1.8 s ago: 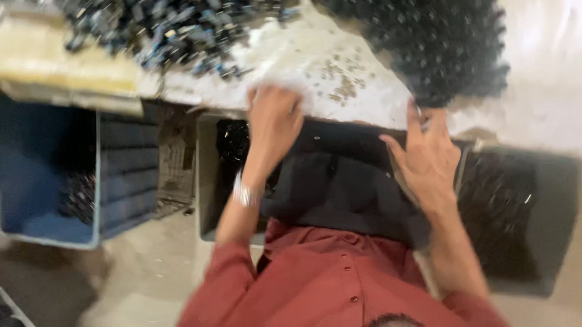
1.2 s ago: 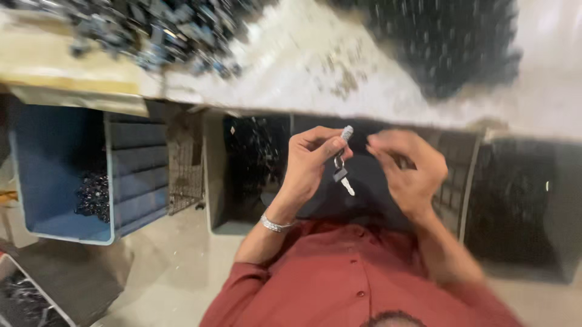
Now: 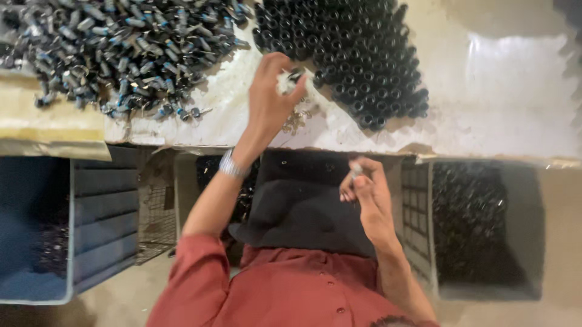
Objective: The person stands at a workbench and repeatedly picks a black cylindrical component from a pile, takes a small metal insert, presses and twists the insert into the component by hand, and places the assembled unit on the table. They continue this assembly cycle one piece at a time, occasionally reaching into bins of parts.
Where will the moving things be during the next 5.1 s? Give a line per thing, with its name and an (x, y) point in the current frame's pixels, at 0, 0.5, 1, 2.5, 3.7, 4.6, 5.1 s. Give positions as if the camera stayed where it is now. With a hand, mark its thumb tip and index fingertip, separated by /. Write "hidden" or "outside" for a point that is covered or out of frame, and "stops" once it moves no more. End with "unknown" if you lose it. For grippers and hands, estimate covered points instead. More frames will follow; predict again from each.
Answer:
grey and blue lock cylinder with keys: (356, 170) (318, 181) (222, 171) hidden hidden hidden hidden
grey and blue lock cylinder with keys: hidden hidden hidden (315, 173) (327, 180) hidden hidden
black cylindrical lock housing: (296, 75) (310, 175) (212, 174) hidden hidden hidden hidden
left hand: (303, 82)/(292, 68) (307, 179)/(309, 166) (213, 178)/(215, 163) (310, 181)/(313, 173) (310, 181)/(311, 154) (249, 96)/(250, 79) (283, 160)/(283, 152)
right hand: (361, 178)/(353, 165) (325, 189)/(327, 178) (315, 141)/(319, 120) (321, 173)/(324, 170) (337, 185)/(337, 180) (320, 136)/(319, 131) (321, 169)/(329, 152)

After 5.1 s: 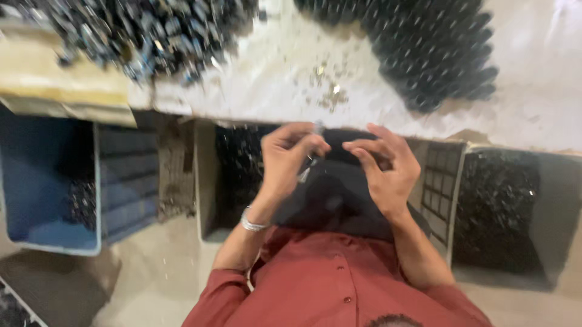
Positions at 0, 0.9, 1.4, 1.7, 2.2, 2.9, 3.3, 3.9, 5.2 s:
grey and blue lock cylinder with keys: (317, 133) (381, 161) (403, 155) (366, 170) hidden hidden hidden hidden hidden
grey and blue lock cylinder with keys: hidden hidden hidden hidden hidden (259, 57) (294, 92) (343, 149) (402, 169)
black cylindrical lock housing: hidden hidden (376, 125) (359, 165) (261, 164) hidden hidden hidden hidden
left hand: (318, 137)/(317, 128) (363, 134)/(371, 141) (375, 131)/(367, 124) (354, 173)/(358, 166) (262, 159)/(273, 154) (256, 79)/(253, 68) (308, 96)/(306, 77) (334, 164)/(334, 148) outside
right hand: (359, 150)/(371, 131) (389, 161)/(392, 151) (409, 165)/(407, 156) (366, 180)/(370, 168) (339, 137)/(348, 104) (384, 139)/(379, 128) (361, 132)/(367, 126) (348, 147)/(353, 137) (409, 167)/(400, 161)

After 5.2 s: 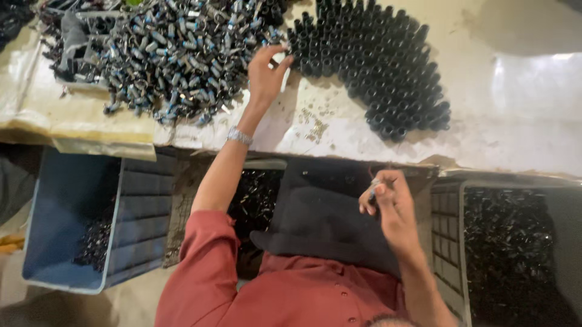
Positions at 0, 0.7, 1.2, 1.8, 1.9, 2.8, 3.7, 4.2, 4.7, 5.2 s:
grey and blue lock cylinder with keys: (375, 186) (323, 187) hidden hidden hidden hidden hidden hidden hidden hidden
grey and blue lock cylinder with keys: hidden hidden hidden (273, 130) (262, 137) hidden hidden hidden hidden hidden
grey and blue lock cylinder with keys: hidden hidden hidden hidden hidden (201, 98) (333, 172) (344, 182) (374, 173) hidden
black cylindrical lock housing: (275, 63) (321, 187) hidden hidden hidden hidden hidden hidden hidden hidden
left hand: (293, 47)/(287, 35) (323, 200)/(335, 162) (263, 161)/(265, 159) (271, 134)/(268, 132) (265, 141)/(262, 140) (205, 90)/(199, 92) (325, 171)/(333, 171) (334, 182)/(331, 184) (314, 90)/(309, 82) (327, 193)/(340, 165)
right hand: (379, 183)/(374, 180) (321, 189)/(328, 182) (332, 168)/(331, 149) (344, 163)/(343, 158) (334, 160)/(339, 145) (337, 173)/(336, 169) (342, 175)/(344, 171) (345, 187)/(342, 180) (376, 185)/(372, 170) (346, 206)/(336, 199)

